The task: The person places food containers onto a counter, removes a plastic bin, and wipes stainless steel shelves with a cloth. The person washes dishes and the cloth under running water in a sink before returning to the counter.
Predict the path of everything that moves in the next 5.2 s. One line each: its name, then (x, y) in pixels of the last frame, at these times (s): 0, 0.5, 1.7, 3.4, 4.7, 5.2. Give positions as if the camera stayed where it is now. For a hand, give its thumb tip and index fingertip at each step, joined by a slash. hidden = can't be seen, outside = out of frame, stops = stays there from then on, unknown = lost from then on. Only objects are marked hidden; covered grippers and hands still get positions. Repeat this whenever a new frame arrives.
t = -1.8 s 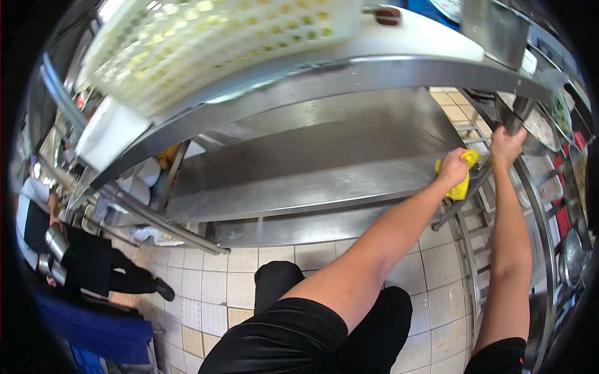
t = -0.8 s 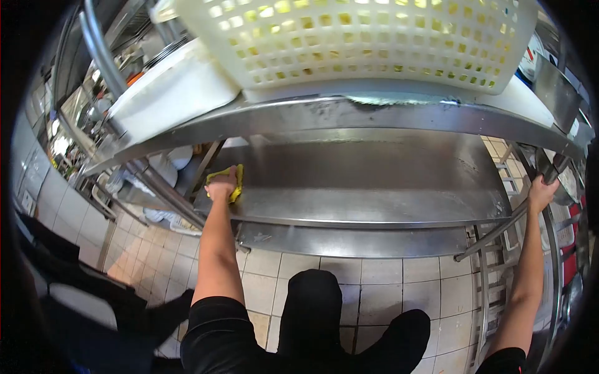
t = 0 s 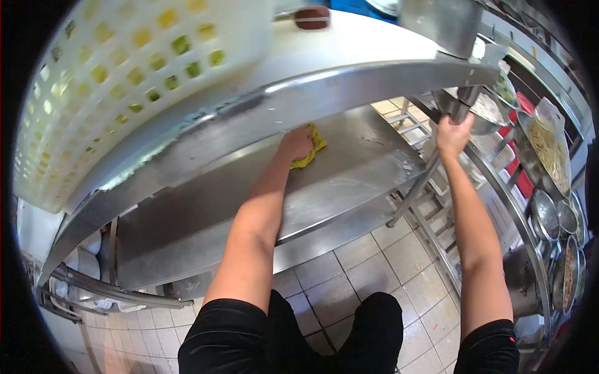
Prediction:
yellow cleaning cloth: (309, 148) (416, 180) (135, 246) (152, 230) (197, 142) (297, 104)
left hand: (309, 139)/(311, 130) (415, 170)/(424, 156) (129, 229)/(130, 238) (152, 213)/(155, 205) (212, 123)/(198, 135) (320, 89)/(302, 92)

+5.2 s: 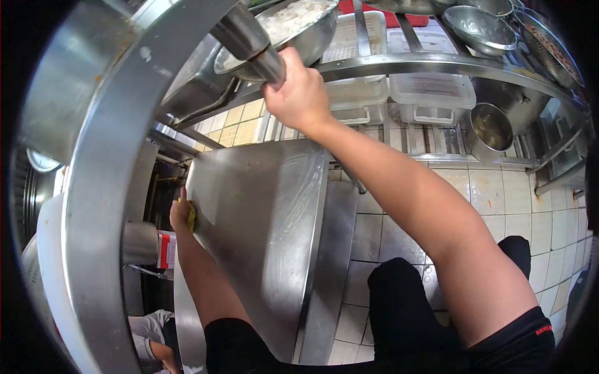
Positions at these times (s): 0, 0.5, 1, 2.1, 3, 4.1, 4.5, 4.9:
yellow cleaning cloth: (190, 217) (253, 167) (320, 197) (244, 276) outside outside outside outside
left hand: (186, 188)/(183, 202) (252, 151)/(251, 142) (336, 206)/(305, 181) (233, 271)/(228, 268) outside outside outside outside

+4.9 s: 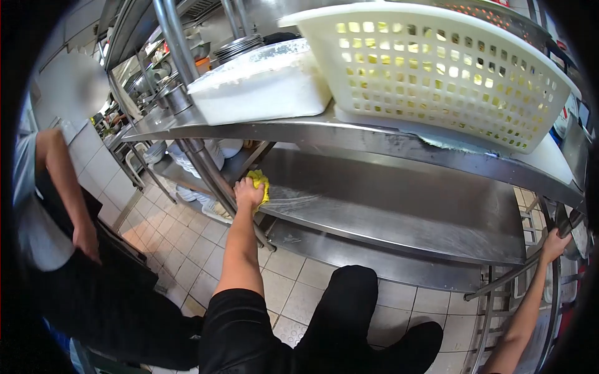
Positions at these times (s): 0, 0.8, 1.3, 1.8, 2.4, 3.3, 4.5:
yellow cleaning cloth: (258, 187) (419, 226) (275, 193) (267, 173) (431, 215) (261, 194) (492, 196)
left hand: (262, 183)/(248, 177) (436, 237)/(434, 220) (290, 192)/(277, 184) (286, 166)/(270, 161) (448, 226)/(450, 205) (268, 195)/(260, 189) (497, 201)/(499, 187)

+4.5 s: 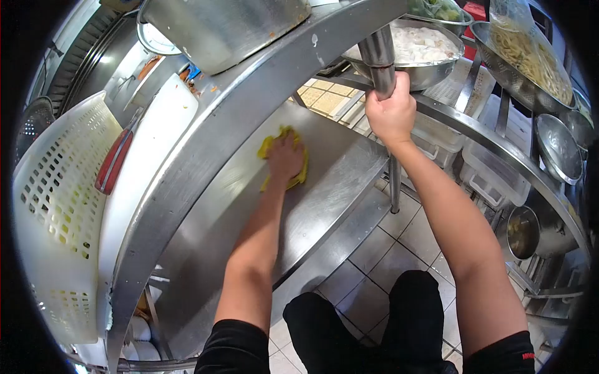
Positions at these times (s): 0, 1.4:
yellow cleaning cloth: (284, 157) (183, 254)
left hand: (300, 146)/(289, 133) (185, 249)/(183, 252)

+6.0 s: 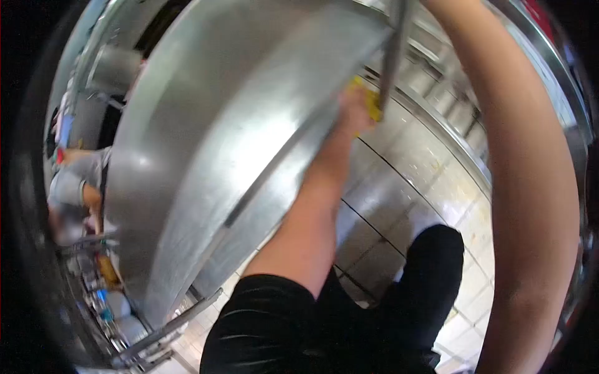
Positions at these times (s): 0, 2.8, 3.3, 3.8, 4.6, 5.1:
yellow cleaning cloth: hidden (271, 98) (192, 190) (271, 86) hidden hidden

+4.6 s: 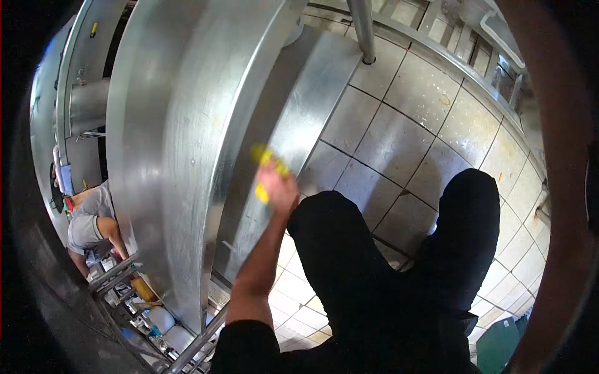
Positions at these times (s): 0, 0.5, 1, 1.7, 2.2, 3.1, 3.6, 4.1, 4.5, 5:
yellow cleaning cloth: hidden hidden hidden (202, 344) (201, 298) (237, 352) (263, 369) outside outside hidden

